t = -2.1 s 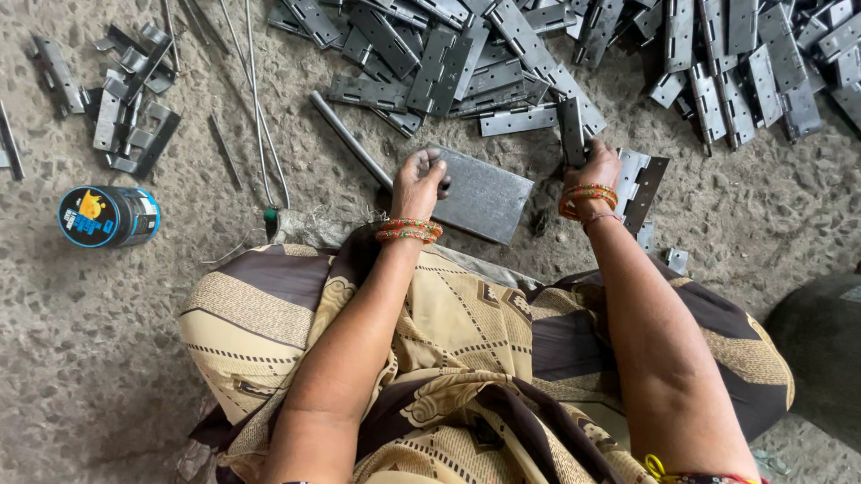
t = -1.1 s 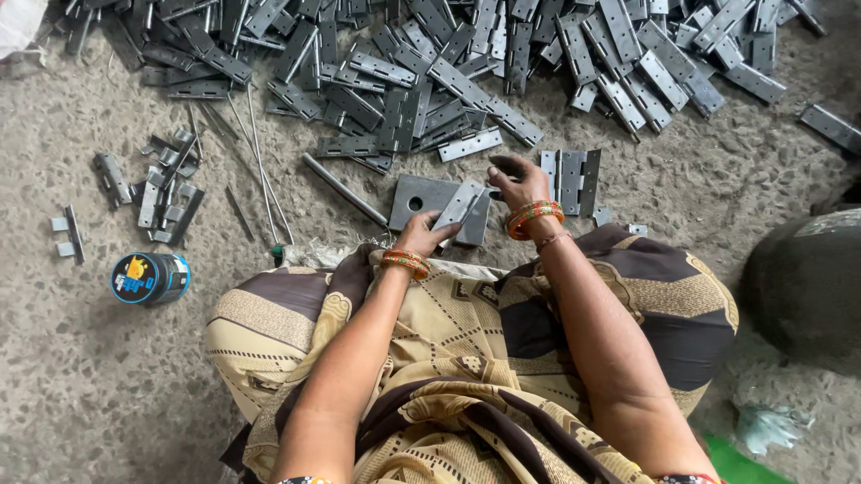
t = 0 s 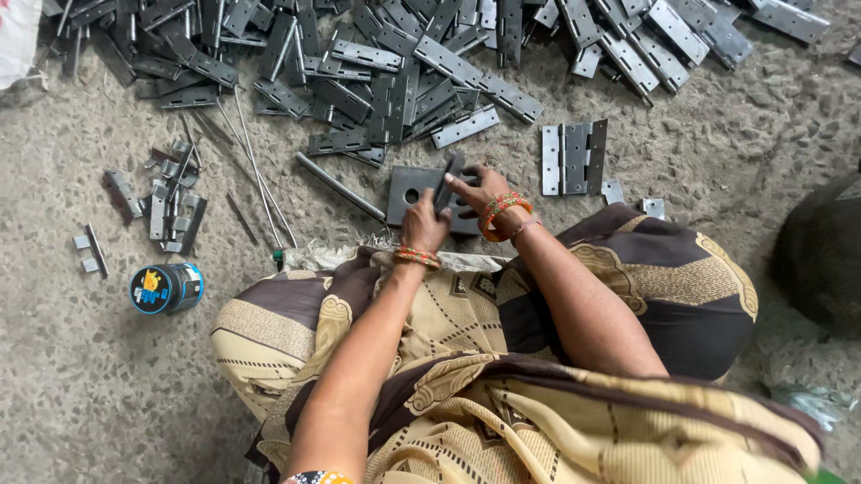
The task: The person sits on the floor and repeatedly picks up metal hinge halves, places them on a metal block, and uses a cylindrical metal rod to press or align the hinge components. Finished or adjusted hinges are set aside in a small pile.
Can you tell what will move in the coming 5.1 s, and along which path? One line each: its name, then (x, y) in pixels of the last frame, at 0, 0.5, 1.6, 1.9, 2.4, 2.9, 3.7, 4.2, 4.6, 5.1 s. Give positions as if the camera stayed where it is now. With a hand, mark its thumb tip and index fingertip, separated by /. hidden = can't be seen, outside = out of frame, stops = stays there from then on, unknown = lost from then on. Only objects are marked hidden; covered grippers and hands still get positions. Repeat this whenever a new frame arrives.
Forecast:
cylindrical metal rod: (340, 187) (340, 187) (340, 187) (340, 187) (340, 187) (346, 192) (351, 195) (285, 136) (250, 174) (412, 181)
steel butt hinge: (447, 184) (455, 187) (453, 201) (457, 209) (480, 184) (484, 182) (486, 188) (464, 189) (462, 186) (456, 189)
left hand: (445, 209)/(434, 199) (453, 214)/(437, 208) (436, 214)/(444, 213) (441, 219)/(452, 214) (413, 199)/(412, 203) (393, 194)/(388, 198) (385, 211)/(370, 216) (317, 183)/(341, 183) (342, 217)/(332, 185) (410, 221)/(400, 206)
right hand: (453, 182)/(467, 179) (458, 187)/(463, 177) (457, 193)/(456, 185) (456, 201)/(456, 193) (481, 189)/(480, 178) (486, 190)/(485, 178) (484, 195)/(485, 183) (464, 198)/(461, 183) (464, 197)/(457, 180) (462, 192)/(458, 178)

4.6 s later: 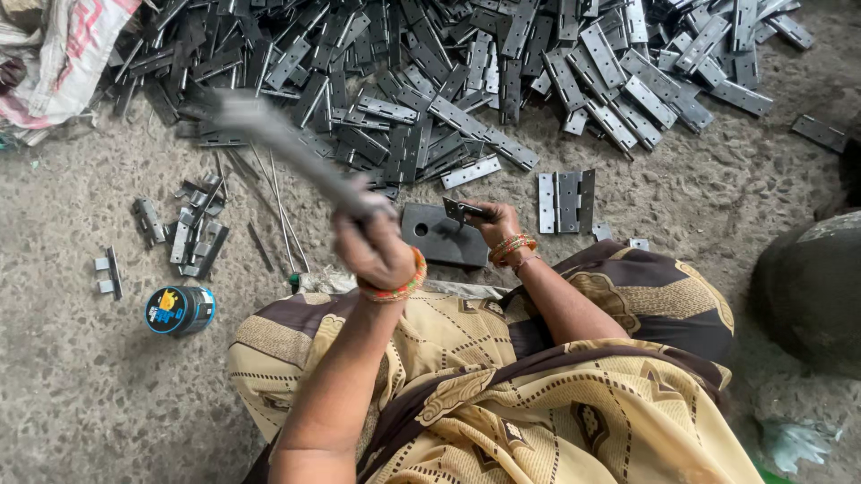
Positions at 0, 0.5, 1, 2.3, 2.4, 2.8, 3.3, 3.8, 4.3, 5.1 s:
cylindrical metal rod: (307, 161) (428, 193) (407, 195) (333, 212) (348, 208) stops
steel butt hinge: (465, 211) (459, 215) (464, 210) (536, 196) stops
steel butt hinge: (471, 172) (471, 172) (471, 172) (471, 172) (471, 172) (471, 172) (469, 165) (459, 173) (464, 176) (443, 148)
left hand: (376, 208)/(368, 181) (422, 234)/(413, 221) (403, 224)/(404, 230) (391, 227)/(383, 219) (412, 222)/(406, 210) (449, 203)/(446, 184) (446, 194)/(439, 172) (433, 172)/(429, 170) (452, 202)/(444, 177) (448, 155)/(449, 156)
right hand: (468, 221)/(462, 205) (467, 216)/(463, 203) (469, 208)/(466, 199) (529, 180)/(528, 170) (516, 176)/(514, 164) (506, 167)/(504, 160) (501, 164)/(499, 155) (496, 168)/(494, 161) (498, 173)/(492, 164) (491, 175)/(486, 169)

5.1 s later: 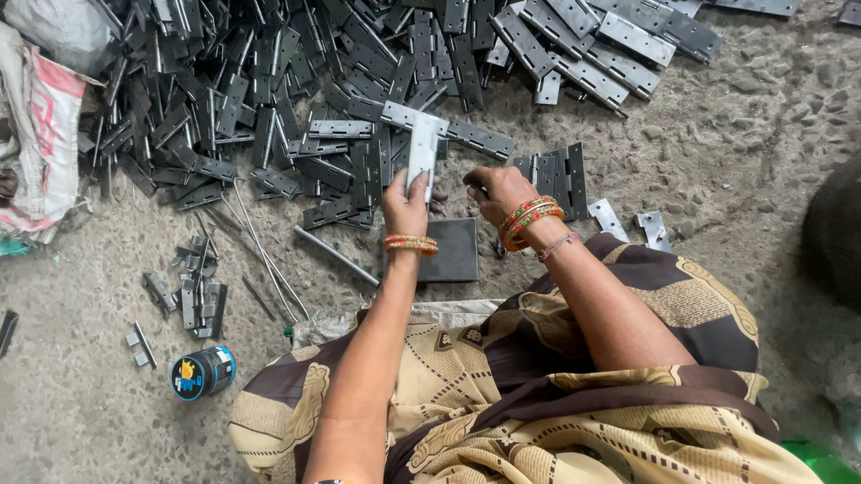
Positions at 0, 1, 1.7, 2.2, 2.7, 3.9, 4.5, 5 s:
cylindrical metal rod: (338, 255) (338, 255) (338, 255) (338, 255) (338, 255) (328, 246) outside (362, 239)
steel butt hinge: (422, 159) (447, 205) (419, 212) (415, 221) (462, 214) (465, 198) (443, 202) (444, 209)
left hand: (423, 174)/(428, 171) (435, 223)/(437, 222) (415, 226)/(405, 214) (406, 231)/(399, 220) (447, 227)/(441, 214) (354, 237)/(364, 244) (205, 404)/(156, 356) (380, 256)/(378, 243)
right hand: (472, 188)/(468, 180) (444, 204)/(458, 197) (441, 218)/(438, 183) (479, 178)/(461, 157) (460, 230)/(447, 211) (461, 211)/(457, 194) (442, 217)/(434, 200) (440, 218)/(433, 202)

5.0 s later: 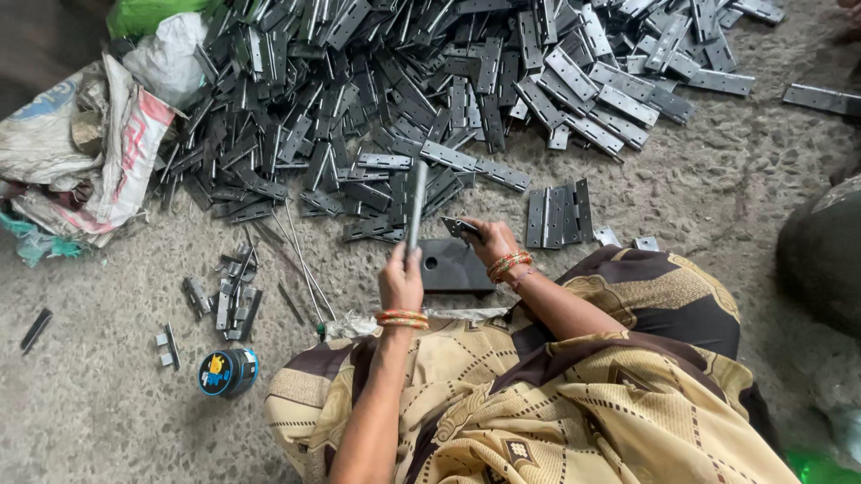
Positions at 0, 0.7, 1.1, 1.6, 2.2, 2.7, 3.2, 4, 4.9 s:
cylindrical metal rod: (414, 215) (450, 228) (139, 187) (449, 221) (324, 217) (374, 216) (454, 233) (397, 211) (414, 217)
left hand: (415, 249)/(413, 240) (447, 263)/(437, 253) (278, 243)/(252, 218) (451, 263)/(441, 252) (383, 250)/(370, 225) (396, 264)/(391, 246) (449, 260)/(439, 241) (415, 250)/(415, 235) (417, 254)/(405, 235)

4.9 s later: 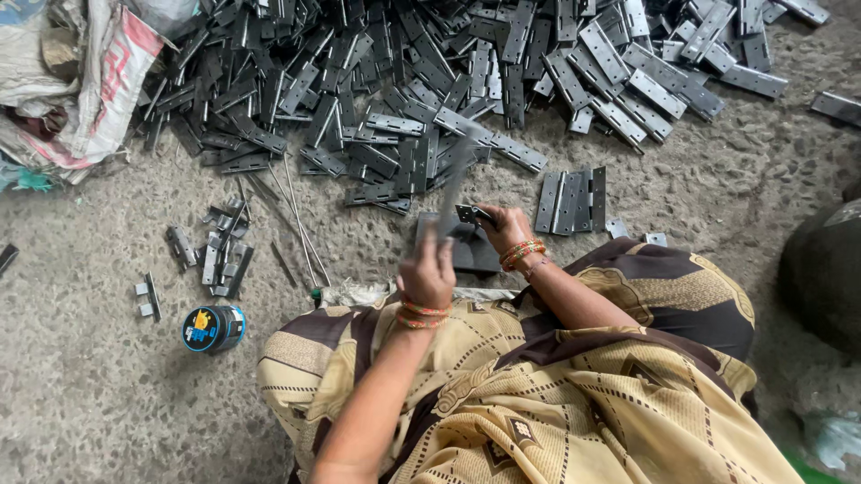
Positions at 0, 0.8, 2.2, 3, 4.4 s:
cylindrical metal rod: (452, 192) (425, 177) hidden (383, 226) (342, 160)
steel butt hinge: (475, 215) (467, 206) (447, 216) (472, 229) (512, 235)
left hand: (444, 232)/(432, 211) (433, 224)/(416, 206) (446, 209)/(442, 216) (445, 233)/(441, 232) (363, 199)/(376, 204)
right hand: (478, 220)/(473, 205) (475, 214)/(470, 197) (462, 207)/(460, 201) (475, 226)/(472, 214) (526, 246)/(536, 231)

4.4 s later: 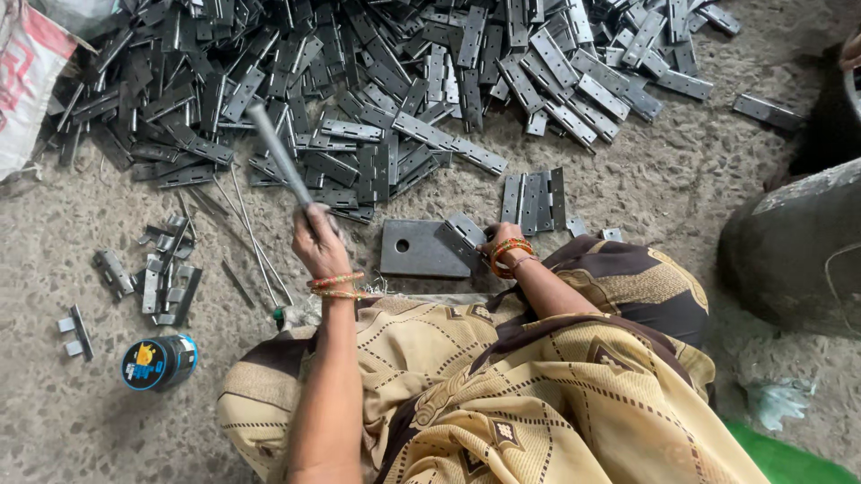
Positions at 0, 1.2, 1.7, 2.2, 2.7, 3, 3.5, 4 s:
cylindrical metal rod: (285, 164) (376, 231) (309, 243) (300, 247) (327, 244) stops
steel butt hinge: (463, 238) (464, 235) (527, 198) stops
steel butt hinge: (386, 165) (386, 165) (386, 165) (386, 165) (386, 165) (386, 163) (396, 195) (471, 215)
left hand: (311, 207)/(325, 213) (365, 248)/(356, 259) (331, 262)/(332, 270) (330, 258)/(315, 261) (407, 199)/(385, 180) (382, 198)/(374, 181) (385, 209)/(386, 200) (449, 232)/(453, 222)
right hand: (478, 249)/(487, 233) (474, 242)/(489, 235) (523, 205)/(533, 203) (539, 188)/(546, 172) (493, 223)/(491, 212) (485, 219)/(483, 209) (469, 214)/(478, 194) (475, 206)/(477, 202)

